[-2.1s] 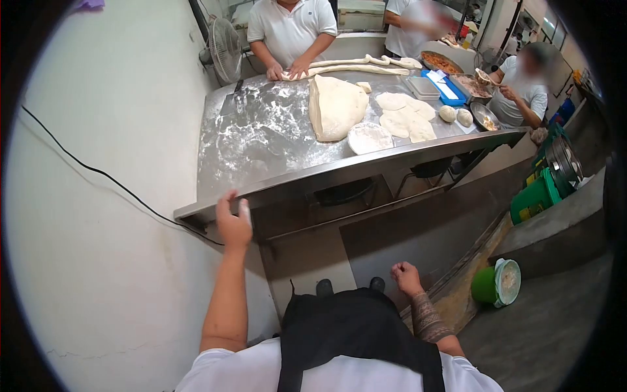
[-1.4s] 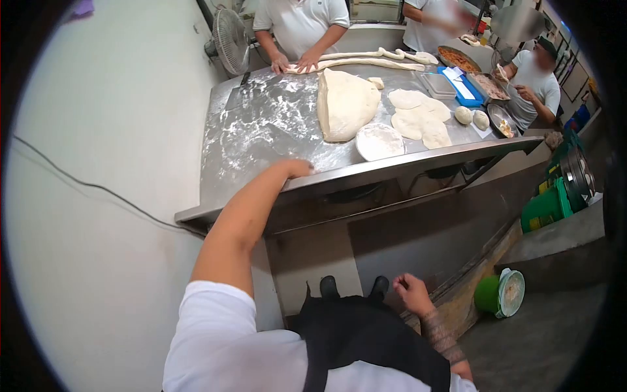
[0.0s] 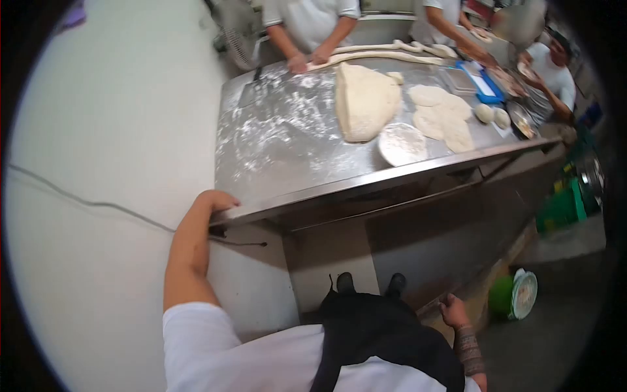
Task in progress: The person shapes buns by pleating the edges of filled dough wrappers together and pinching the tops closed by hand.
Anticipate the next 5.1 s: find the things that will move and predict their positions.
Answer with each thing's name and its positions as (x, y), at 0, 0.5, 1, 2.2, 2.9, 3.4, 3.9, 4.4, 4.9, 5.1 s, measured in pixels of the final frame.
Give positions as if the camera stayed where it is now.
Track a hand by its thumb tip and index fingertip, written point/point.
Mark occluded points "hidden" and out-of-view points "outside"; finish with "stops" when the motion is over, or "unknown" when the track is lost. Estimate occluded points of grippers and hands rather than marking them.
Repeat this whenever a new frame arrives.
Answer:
wooden rolling pin: hidden (329, 170) (411, 248) (336, 169) hidden hidden hidden hidden hidden hidden
left hand: (232, 211)/(238, 206) (302, 214)/(305, 199) (408, 270)/(422, 254) (315, 182)/(316, 169) (360, 191)/(364, 188) (370, 155)/(374, 147) (432, 184)/(439, 174) (435, 193)/(439, 183) (426, 197)/(430, 184) (428, 198)/(433, 185)
right hand: (439, 304)/(444, 300) (410, 269)/(409, 257) (418, 275)/(424, 265) (512, 241)/(516, 225) (477, 263)/(483, 249) (484, 251)/(488, 238) (498, 239)/(497, 238) (486, 246)/(482, 247) (492, 241)/(489, 235) (495, 239)/(493, 230)

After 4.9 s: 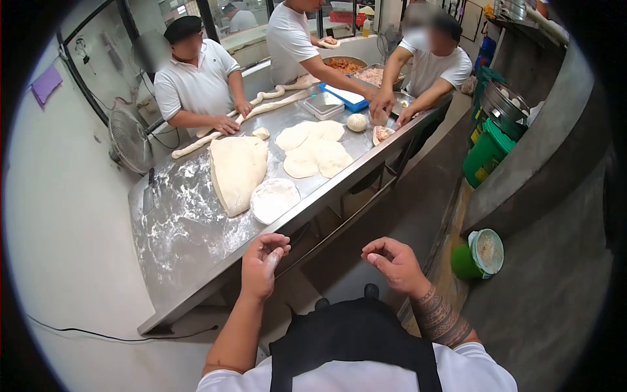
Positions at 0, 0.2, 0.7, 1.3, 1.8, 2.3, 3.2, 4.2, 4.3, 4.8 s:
meat-filled dough bun: (382, 134) (382, 134) (382, 134) (382, 134) (382, 134) (382, 134) (382, 142) (376, 141) (376, 162) (374, 238)
left hand: (280, 251)/(280, 238) (280, 252)/(280, 239) (306, 259)/(307, 242) (313, 261)/(315, 246) (317, 259)/(319, 244) (329, 195)/(330, 187) (371, 128)/(375, 138) (361, 131)/(375, 124) (359, 148)/(375, 142) (352, 222)/(379, 211)
right hand: (371, 258)/(367, 253) (371, 256)/(366, 247) (374, 263)/(371, 258) (381, 271)/(379, 267) (382, 268)/(378, 264) (415, 169)/(410, 168) (385, 130)/(385, 135) (418, 170)/(412, 174) (404, 192)/(399, 196) (404, 251)/(403, 250)

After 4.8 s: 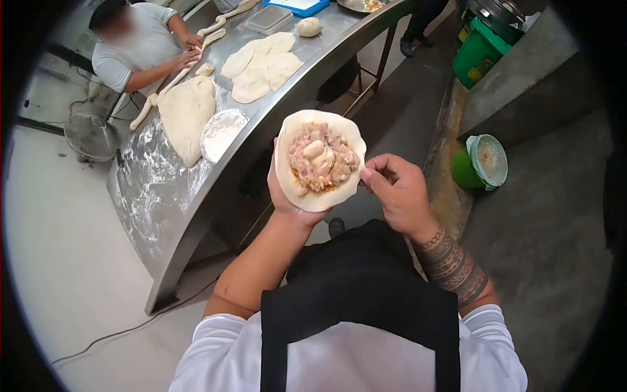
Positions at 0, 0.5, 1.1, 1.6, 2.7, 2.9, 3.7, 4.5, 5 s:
meat-filled dough bun: (319, 160) (337, 247) (344, 263) (338, 251) (343, 239) (350, 244) (356, 253) (351, 269) (343, 267)
left hand: (281, 145)/(315, 123) (296, 231)/(334, 205) (293, 243)/(338, 216) (294, 223)/(335, 209) (308, 206)/(348, 201) (312, 208)/(353, 205) (317, 220)/(358, 214) (321, 226)/(357, 229) (315, 224)/(350, 230)
right hand: (362, 173)/(362, 171) (382, 246)/(377, 242) (388, 247)/(386, 247) (378, 234)/(378, 239) (382, 228)/(382, 231) (388, 224)/(385, 231) (391, 236)/(389, 246) (386, 247)/(386, 254) (378, 248)/(379, 252)

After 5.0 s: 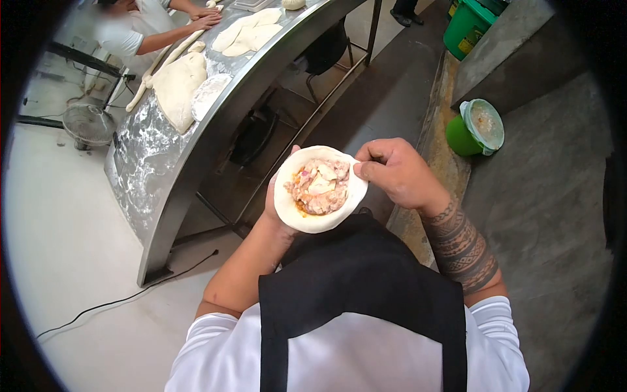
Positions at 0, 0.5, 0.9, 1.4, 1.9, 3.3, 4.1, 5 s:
meat-filled dough bun: (319, 188) (316, 184) (312, 178) (310, 170) (305, 168) (266, 170) (349, 119) (425, 86)
left hand: (292, 150)/(327, 152) (287, 160)/(318, 152) (287, 141)/(319, 144) (284, 139)/(318, 139) (283, 132)/(317, 137) (250, 131)/(283, 142) (319, 84)/(361, 101) (383, 58)/(419, 66)
right hand: (357, 167)/(360, 175) (351, 161)/(354, 170) (348, 156)/(352, 169) (346, 150)/(352, 161) (339, 145)/(347, 158) (288, 154)/(301, 162) (378, 106)/(384, 111) (448, 71)/(451, 81)

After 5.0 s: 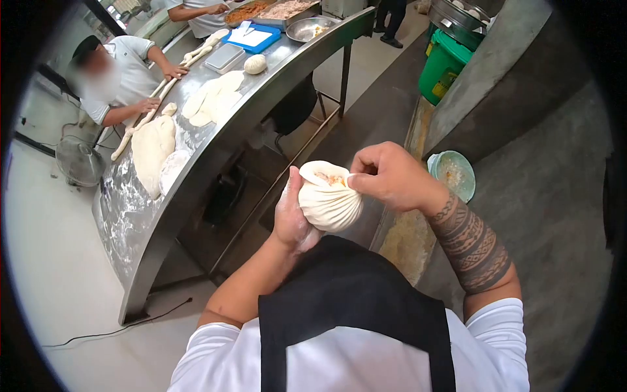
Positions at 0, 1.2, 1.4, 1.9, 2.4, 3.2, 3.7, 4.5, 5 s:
meat-filled dough bun: (329, 196) (288, 188) (280, 187) (264, 192) (270, 201) (294, 198) (296, 190) (250, 202) (203, 210)
left hand: (288, 168)/(333, 166) (262, 153)/(304, 164) (251, 152)/(295, 162) (240, 155)/(281, 164) (248, 158)/(289, 173) (257, 164)/(303, 168) (246, 170)/(299, 160) (229, 162)/(279, 167) (203, 164)/(235, 188)
right hand: (354, 179)/(361, 185) (304, 176)/(314, 181) (295, 175)/(307, 177) (277, 184)/(293, 183) (287, 184)/(301, 190) (317, 186)/(326, 187) (321, 179)/(331, 180) (274, 198)/(266, 180) (223, 221)/(199, 210)

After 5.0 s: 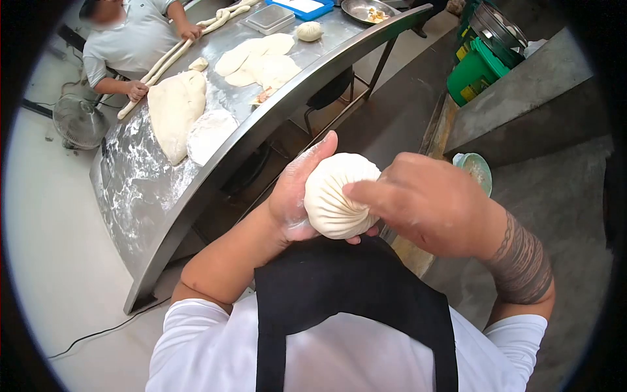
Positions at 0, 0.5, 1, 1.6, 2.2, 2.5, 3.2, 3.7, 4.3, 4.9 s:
meat-filled dough bun: (342, 196) (304, 176) (300, 158) (325, 162) (414, 99) (437, 97) (454, 106) (459, 112) (454, 114) (448, 120)
left hand: (324, 133)/(379, 174) (274, 123)/(342, 142) (268, 113)/(336, 124) (303, 108)/(362, 136) (359, 76)/(399, 75) (387, 75)/(417, 74) (409, 87)/(437, 86) (416, 88)/(445, 89) (414, 97)/(433, 90) (407, 101)/(431, 97)
right hand: (386, 214)/(372, 201) (330, 185)/(329, 169) (308, 146)/(296, 122) (347, 184)/(337, 163) (440, 115)/(444, 96) (459, 110)/(459, 89) (470, 106)/(472, 92) (478, 122)/(479, 107) (472, 120)/(475, 108) (466, 120)/(471, 112)

